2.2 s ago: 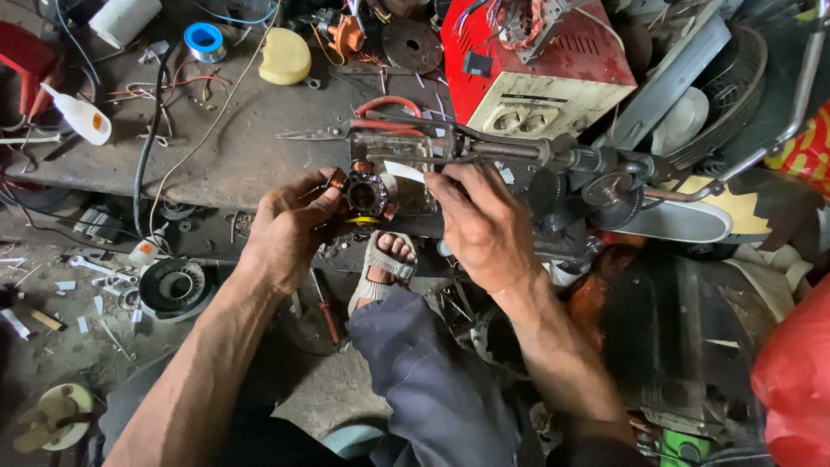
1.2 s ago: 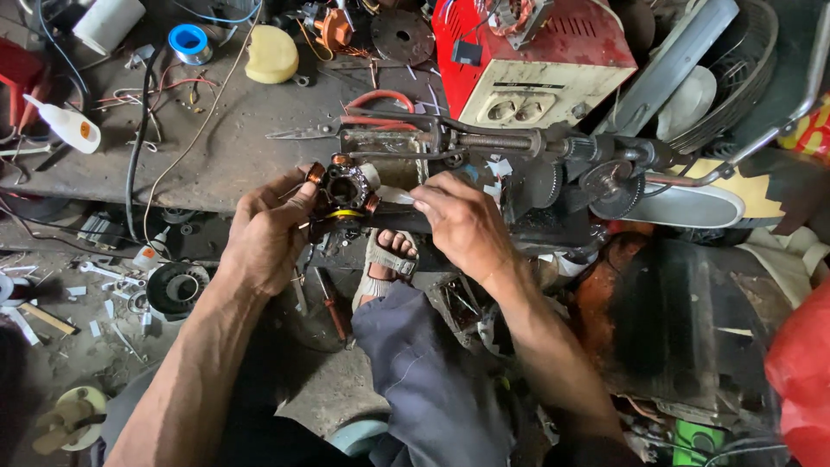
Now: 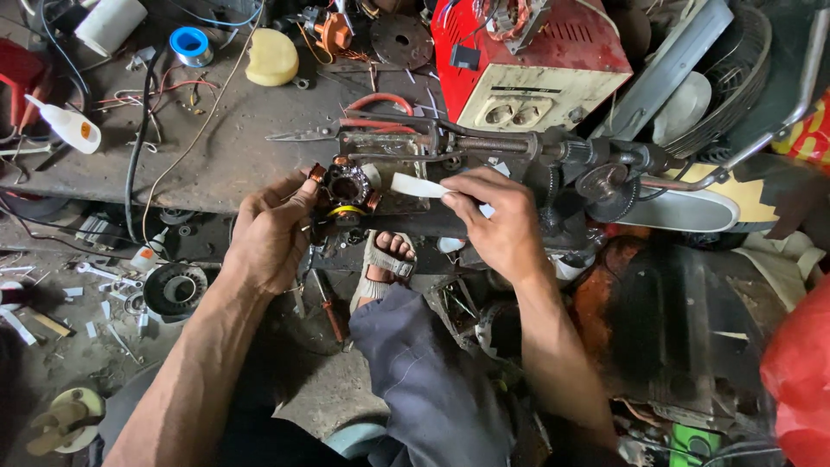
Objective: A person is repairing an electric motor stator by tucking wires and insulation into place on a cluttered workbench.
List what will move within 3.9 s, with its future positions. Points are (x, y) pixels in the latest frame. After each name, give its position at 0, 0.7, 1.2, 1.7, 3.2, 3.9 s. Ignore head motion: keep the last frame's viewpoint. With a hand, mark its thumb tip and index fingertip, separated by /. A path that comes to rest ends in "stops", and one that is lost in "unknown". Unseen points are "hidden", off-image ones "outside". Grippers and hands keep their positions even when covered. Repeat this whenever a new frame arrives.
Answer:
white insulation paper strip: (419, 187) (394, 180) (399, 176) (400, 174) (381, 177) (401, 170)
right hand: (448, 192)/(438, 189) (430, 197)/(416, 193) (434, 192)/(421, 190) (433, 190)/(422, 185) (417, 191)/(399, 184) (435, 192)/(424, 179)

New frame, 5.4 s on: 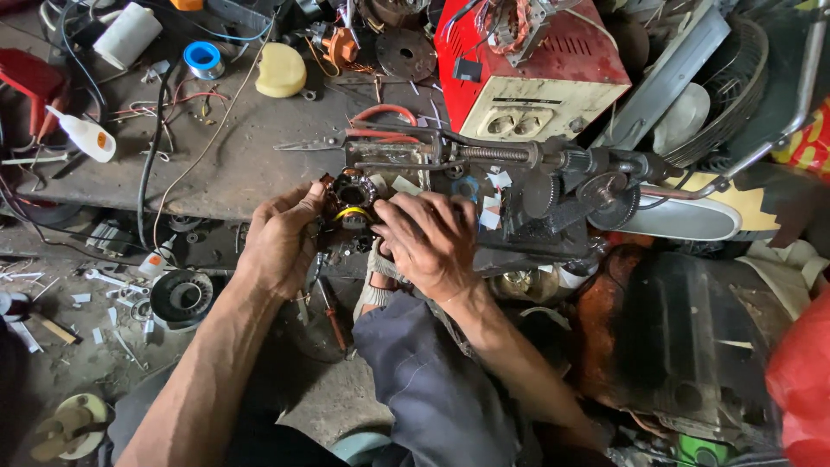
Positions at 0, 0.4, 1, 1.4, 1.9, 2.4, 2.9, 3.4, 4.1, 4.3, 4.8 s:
motor stator with copper coils: (351, 200) (349, 200) (355, 202) (355, 197) (356, 190) (375, 191) (371, 184) (362, 187) (352, 181) (352, 182) (365, 177)
left hand: (340, 176)/(351, 172) (355, 202)/(343, 182) (341, 191)/(348, 185) (345, 199)/(342, 180) (364, 217)/(346, 155) (367, 234)/(382, 191) (364, 223)/(390, 204) (368, 220)/(370, 221) (351, 212)/(366, 207) (353, 214)/(367, 206) (361, 213)/(376, 202)
right hand: (377, 226)/(373, 204) (378, 221)/(377, 201) (383, 223)/(387, 199) (383, 222)/(388, 203) (437, 231)/(447, 214) (462, 231)/(464, 224) (464, 221)/(469, 211) (428, 213)/(447, 179) (440, 193)/(435, 181) (430, 202)/(423, 196) (418, 190)/(407, 193)

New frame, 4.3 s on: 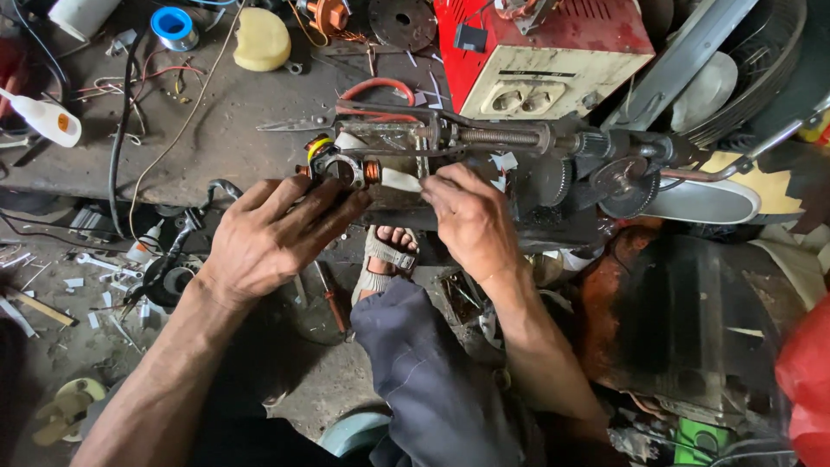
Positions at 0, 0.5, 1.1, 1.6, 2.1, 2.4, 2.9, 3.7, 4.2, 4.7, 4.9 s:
motor stator with copper coils: (338, 171) (352, 166) (345, 167) (344, 183) (360, 197) stops
white insulation paper strip: (402, 180) (393, 169) (386, 191) (431, 177) (404, 169) (406, 168) (407, 166) (392, 166) (389, 165) (407, 168) (407, 170)
left hand: (340, 208)/(356, 199) (349, 207)/(366, 194) (340, 206)/(363, 191) (344, 217)/(364, 206) (357, 229)/(372, 221) stops
right hand: (428, 190)/(421, 183) (415, 175)/(403, 179) (406, 182)/(392, 185) (458, 187)/(456, 178) (429, 183)/(421, 171) (431, 184)/(424, 172) (431, 181)/(424, 170) (426, 185)/(413, 172) (424, 188)/(410, 175) (436, 191)/(429, 180) (436, 192)/(428, 180)

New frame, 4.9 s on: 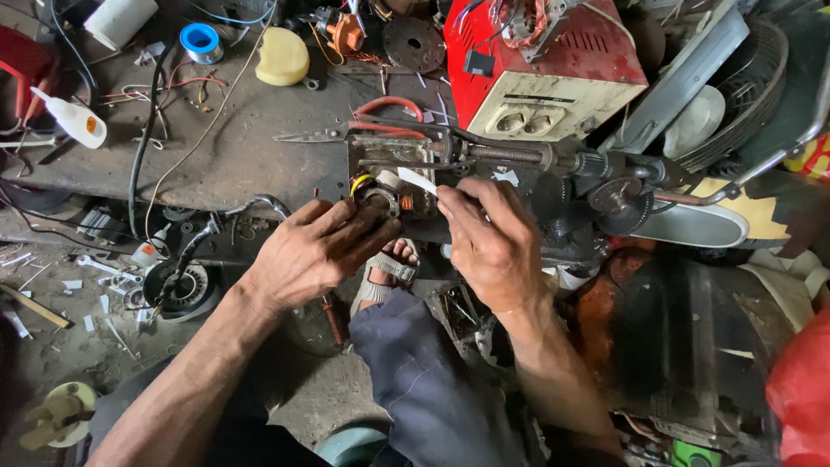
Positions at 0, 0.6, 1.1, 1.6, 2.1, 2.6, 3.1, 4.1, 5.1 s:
motor stator with copper coils: (376, 202) (372, 197) (375, 192) (379, 186) (385, 187) (382, 188) (389, 199) stops
white insulation paper strip: (419, 180) (424, 195) stops
left hand: (376, 231)/(387, 228) (371, 227)/(384, 225) (369, 222)/(387, 215) (374, 218)/(388, 206) (370, 229)/(385, 210) (355, 221)/(379, 212) (360, 238)/(378, 221) (356, 234)/(375, 226) (357, 234)/(375, 229)
right hand: (446, 201)/(440, 190) (442, 206)/(439, 190) (456, 212)/(467, 192) (450, 299)/(447, 283) (511, 391)/(495, 379) outside outside outside outside

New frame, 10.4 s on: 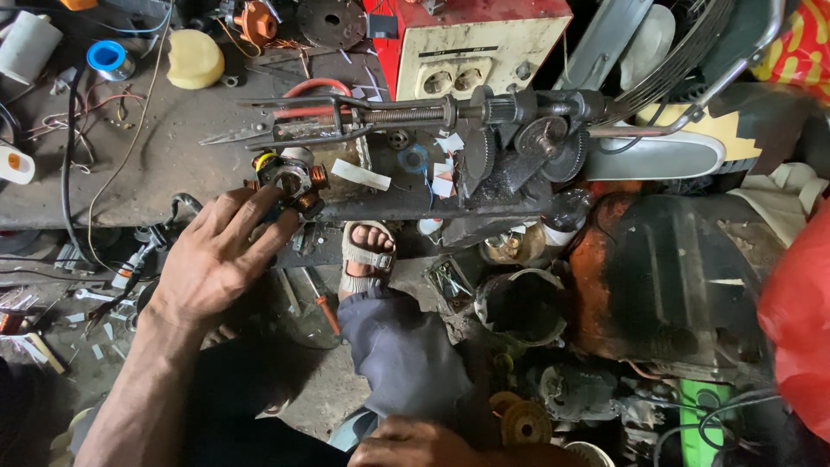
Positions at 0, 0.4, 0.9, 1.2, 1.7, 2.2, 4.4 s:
motor stator with copper coils: (288, 183) (289, 183) (288, 183) (289, 183) (287, 183) (274, 188) (284, 273)
left hand: (271, 227)/(290, 216) (272, 226)/(290, 215) (274, 226)/(290, 214) (271, 225)/(288, 215) (272, 229)/(284, 206) (268, 215)/(252, 188) (258, 255)/(268, 257)
right hand: outside outside outside outside outside outside (355, 466)/(348, 464)

